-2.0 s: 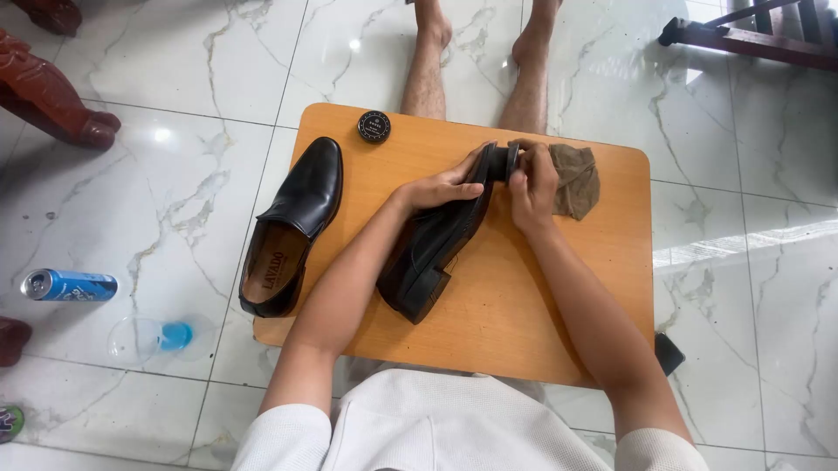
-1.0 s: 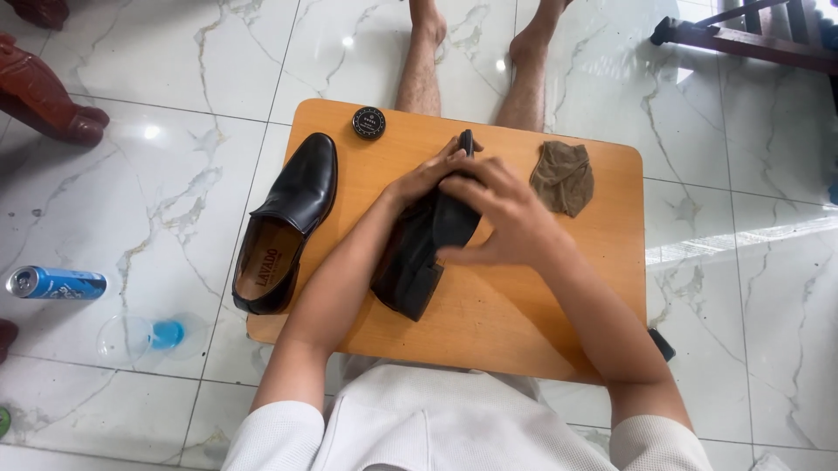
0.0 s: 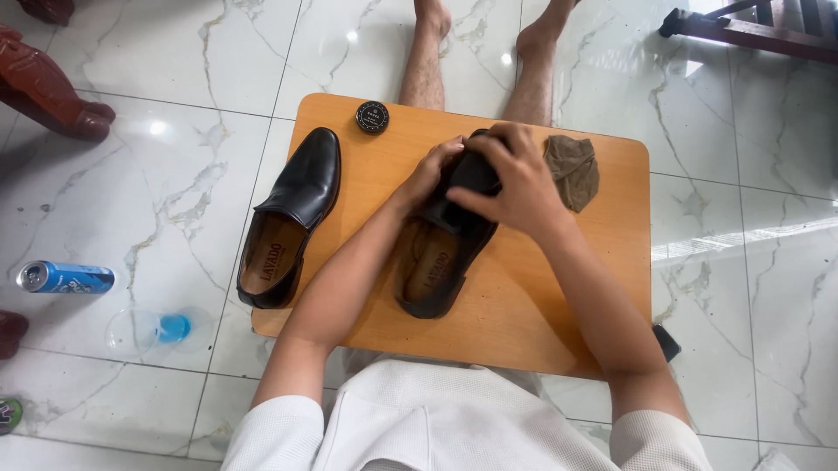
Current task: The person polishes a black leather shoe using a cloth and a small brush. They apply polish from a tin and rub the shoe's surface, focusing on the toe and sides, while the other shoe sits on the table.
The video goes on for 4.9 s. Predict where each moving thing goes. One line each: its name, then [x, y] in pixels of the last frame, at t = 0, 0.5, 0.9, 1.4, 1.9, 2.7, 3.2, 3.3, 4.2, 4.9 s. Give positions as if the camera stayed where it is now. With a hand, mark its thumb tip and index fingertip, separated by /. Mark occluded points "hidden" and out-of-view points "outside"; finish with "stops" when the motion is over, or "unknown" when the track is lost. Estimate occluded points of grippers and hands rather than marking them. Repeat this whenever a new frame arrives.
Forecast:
black leather loafer: [449, 229] [472, 232] [463, 220] [459, 209] [451, 216] [452, 236] [451, 233] [451, 238] [450, 236] [444, 230]
small black shoe brush: [475, 170] [492, 144] [483, 147] [505, 130] [488, 157] [482, 204] [453, 255] [472, 220] [479, 213] [465, 231]
left hand: [476, 140]/[485, 133] [455, 147]/[485, 141] [443, 136]/[472, 133] [451, 130]/[475, 146] [459, 128]/[479, 150] [480, 162]/[502, 145] [484, 162]/[507, 142] [485, 163]/[507, 144] [481, 163]/[503, 145] [471, 154]/[496, 144]
right hand: [454, 192]/[470, 143] [469, 166]/[513, 155] [469, 161]/[512, 166] [489, 143]/[519, 110] [478, 177]/[481, 131] [485, 234]/[470, 182] [466, 296]/[432, 266] [470, 266]/[444, 224] [485, 247]/[458, 198] [472, 261]/[444, 218]

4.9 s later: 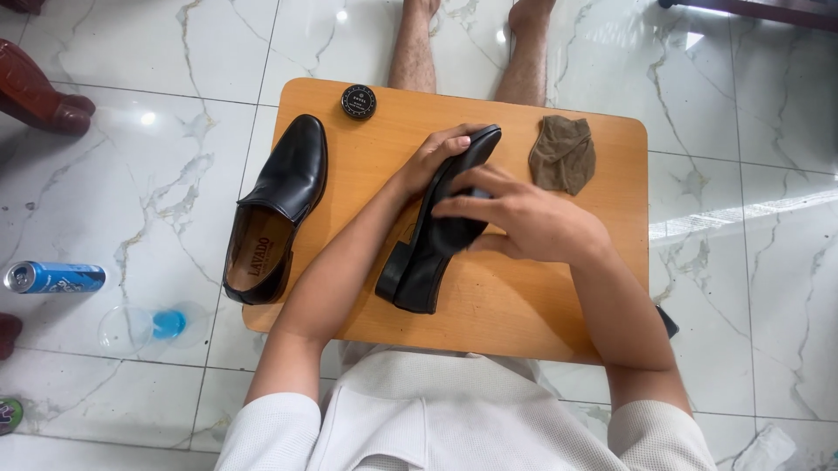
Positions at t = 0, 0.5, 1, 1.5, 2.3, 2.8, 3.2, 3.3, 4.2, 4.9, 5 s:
black leather loafer: [439, 220] [438, 216] [437, 218] [435, 218] [433, 218] [436, 212] [448, 206] [449, 209] stops
small black shoe brush: [458, 222] [466, 179] [477, 153] [476, 148] [466, 166] [467, 165] [491, 123] [491, 125] [476, 141] [498, 147] [480, 185]
left hand: [465, 140]/[491, 129] [455, 133]/[485, 117] [457, 134]/[484, 124] [455, 128]/[481, 124] [460, 129]/[472, 137] [459, 125]/[474, 126] [451, 121]/[474, 108] [453, 122]/[475, 108] stops
right hand: [466, 254]/[437, 210] [462, 213]/[450, 157] [469, 181]/[463, 125] [471, 173]/[465, 122] [465, 193]/[449, 145] [461, 196]/[448, 139] [476, 152]/[483, 95] [478, 150]/[490, 92] [472, 166]/[468, 106] [492, 180]/[487, 119] [480, 212]/[456, 159]

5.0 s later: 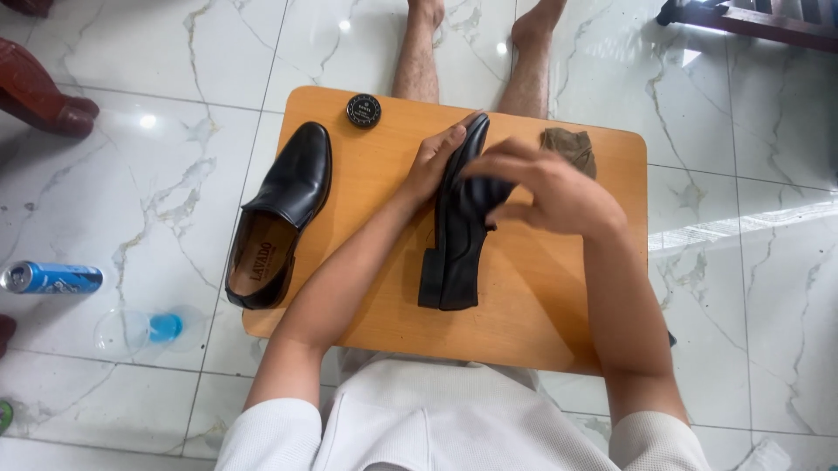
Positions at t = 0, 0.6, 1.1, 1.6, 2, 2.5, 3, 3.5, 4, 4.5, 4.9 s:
black leather loafer: [457, 216] [455, 212] [456, 212] [453, 211] [448, 210] [448, 209] [450, 211] [457, 221] [441, 225] stops
small black shoe brush: [484, 192] [480, 223] [491, 213] [492, 195] [478, 228] [484, 221] [487, 209] [473, 212] [441, 238] [453, 207] [436, 235]
left hand: [462, 129]/[480, 115] [463, 141]/[476, 106] [469, 141]/[480, 105] [454, 139]/[471, 103] [449, 137]/[468, 100] [448, 137]/[469, 101] [453, 137]/[471, 103] [479, 151]/[490, 119] [484, 161]/[506, 133] [480, 156]/[498, 130] [476, 153]/[491, 126]
right hand: [484, 219]/[460, 166] [486, 252]/[455, 205] [500, 238]/[474, 196] [496, 223]/[480, 177] [487, 253]/[461, 214] [496, 243]/[470, 202] [493, 235]/[470, 195] [493, 229]/[462, 191] [459, 269]/[425, 236] [455, 235]/[454, 178] [448, 261]/[438, 208]

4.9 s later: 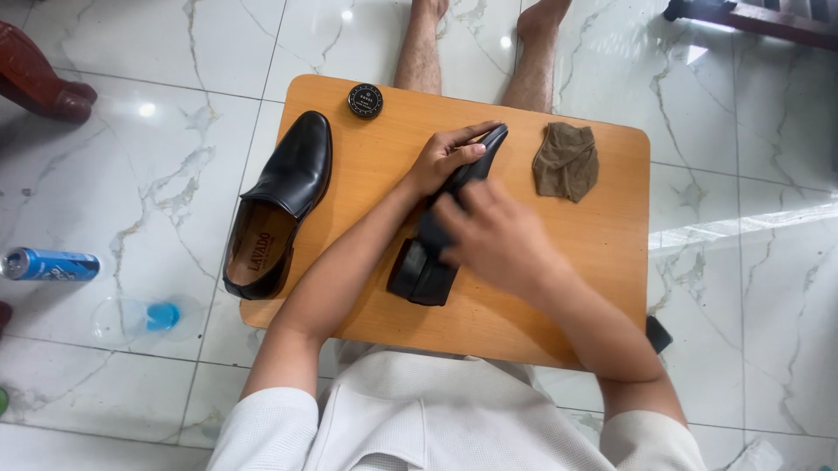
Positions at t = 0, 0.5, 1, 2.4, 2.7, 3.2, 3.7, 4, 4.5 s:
small black shoe brush: [439, 229] [426, 260] [424, 269] [421, 266] [432, 246] [428, 291] [443, 230] [443, 229] [457, 201]
right hand: [450, 255]/[441, 201] [456, 273]/[415, 252] [433, 315]/[410, 258] [420, 292]/[417, 246] [424, 268]/[432, 222] [435, 325]/[408, 284] [441, 263]/[436, 215] [439, 257]/[437, 211] [440, 228]/[451, 175]

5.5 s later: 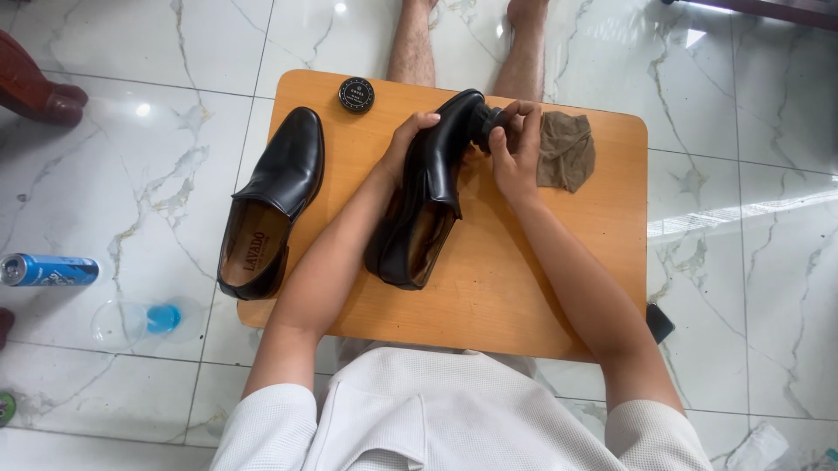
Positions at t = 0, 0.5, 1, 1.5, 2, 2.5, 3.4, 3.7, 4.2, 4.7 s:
black leather loafer: [427, 192] [439, 185] [436, 175] [436, 176] [435, 178] [434, 188] stops
small black shoe brush: [487, 128] [493, 124] [488, 136] [483, 168] [475, 145] [472, 175] [474, 159] [483, 130] [490, 131] [498, 104]
left hand: [430, 115]/[447, 117] [448, 124]/[455, 114] [438, 134]/[454, 94] [447, 133]/[465, 94] [443, 124]/[451, 99] [445, 117]/[463, 97] [453, 128]/[450, 137] [453, 119]/[451, 132] [452, 120]/[454, 134] [452, 128]/[455, 134]
right hand: [503, 127]/[507, 113] [504, 113]/[503, 107] [499, 126]/[491, 128] [478, 163]/[495, 148] [481, 126]/[484, 138] [469, 156]/[484, 147] [473, 142]/[485, 133] [482, 114]/[506, 109] [483, 126]/[497, 127] [525, 102]/[511, 102]

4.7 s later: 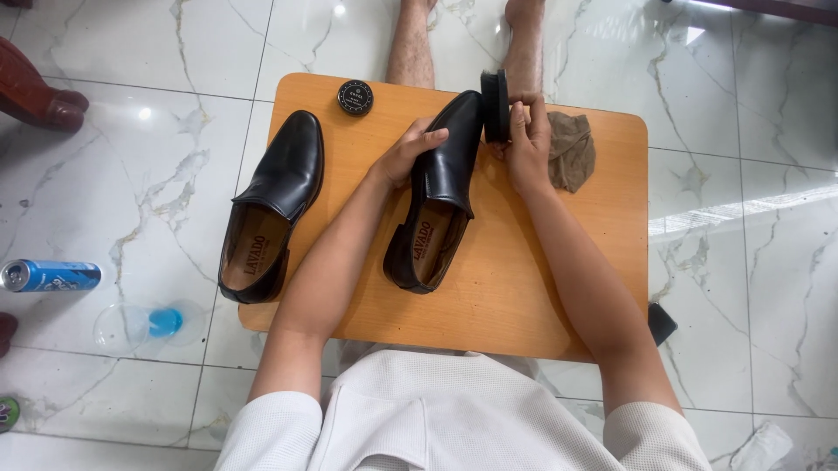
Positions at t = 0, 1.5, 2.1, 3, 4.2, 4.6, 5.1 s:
black leather loafer: [437, 192] [444, 199] [442, 195] [451, 203] [446, 212] [445, 212] [441, 200]
small black shoe brush: [495, 106] [484, 139] [472, 163] [473, 163] [487, 141] [494, 127] [491, 130]
left hand: [449, 130]/[453, 137] [433, 122]/[448, 133] [432, 113]/[450, 116] [447, 117]/[472, 103] [458, 134]/[479, 112] [458, 131]/[477, 116] [449, 120]/[461, 113]
right hand: [522, 103]/[508, 104] [502, 116]/[507, 136] [486, 133]/[485, 152] [493, 143]/[484, 150] [515, 119]/[496, 125] [524, 111]/[508, 118] [513, 109]/[500, 123]

